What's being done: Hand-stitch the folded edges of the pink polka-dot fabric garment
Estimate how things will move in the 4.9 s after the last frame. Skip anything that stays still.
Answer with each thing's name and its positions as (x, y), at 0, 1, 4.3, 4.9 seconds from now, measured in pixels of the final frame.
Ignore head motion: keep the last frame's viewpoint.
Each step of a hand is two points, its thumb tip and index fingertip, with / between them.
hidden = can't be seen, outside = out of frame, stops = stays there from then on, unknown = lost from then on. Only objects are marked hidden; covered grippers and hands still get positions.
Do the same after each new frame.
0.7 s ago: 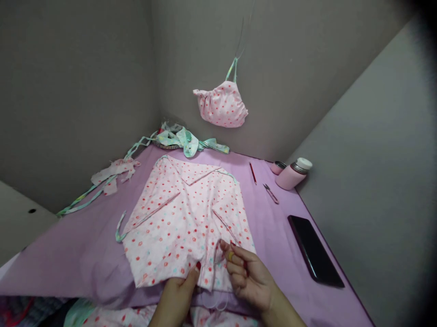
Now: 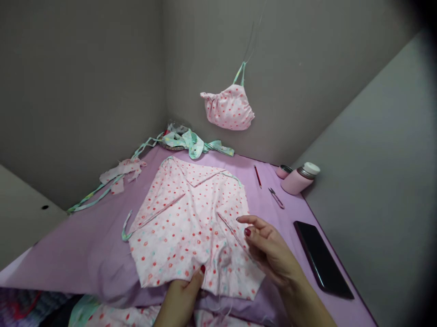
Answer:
sewing needle with white thread: (243, 227) (206, 285) (353, 181) (244, 195)
right hand: (248, 228)/(245, 220) (207, 294)/(207, 293) (371, 178)/(360, 175) (247, 201)/(242, 196)

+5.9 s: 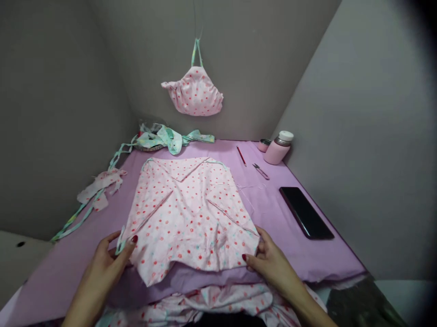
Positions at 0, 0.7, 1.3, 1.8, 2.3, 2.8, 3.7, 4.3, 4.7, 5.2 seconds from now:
pink polka-dot fabric garment: (189, 216) (191, 220) (193, 220) (189, 223) (187, 216) (190, 205) (184, 198) (184, 205) stops
left hand: (133, 240)/(119, 234) (134, 272)/(112, 258) (193, 277)/(189, 247) (134, 191)/(130, 184) (136, 179)/(134, 183) (184, 162)/(183, 158) (212, 241)/(218, 215) (165, 270)/(166, 248) (176, 273)/(190, 257) (168, 263)/(183, 253)
right hand: (244, 254)/(249, 227) (256, 251)/(261, 226) (229, 279)/(219, 257) (255, 202)/(253, 201) (247, 205)/(253, 212) (247, 215)/(245, 220) (249, 230)/(247, 210) (235, 242)/(226, 231) (233, 254)/(223, 241) (210, 249)/(203, 238)

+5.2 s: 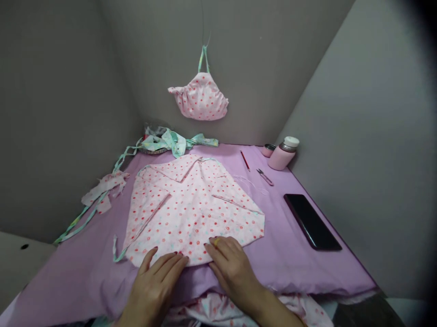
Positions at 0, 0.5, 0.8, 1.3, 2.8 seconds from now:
left hand: (170, 272)/(186, 261) (168, 289)/(181, 271) (163, 292)/(180, 273) (156, 272)/(155, 243) (210, 213)/(209, 193)
right hand: (213, 258)/(206, 246) (265, 238)/(254, 232) (259, 244)/(252, 229) (244, 254)/(238, 237) (256, 122)/(255, 126)

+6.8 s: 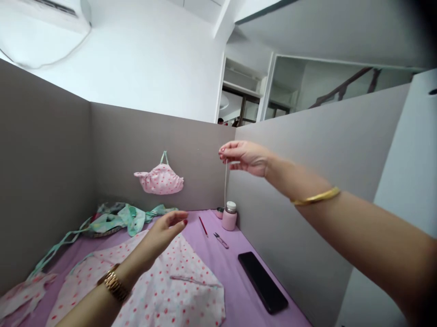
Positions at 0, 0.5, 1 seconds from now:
sewing needle with white thread: (223, 157) (200, 187) (202, 197)
left hand: (187, 222)/(187, 216) (203, 201)/(205, 199) (204, 205)/(206, 209)
right hand: (220, 153)/(222, 152) (202, 191)/(201, 190) (201, 193)/(202, 194)

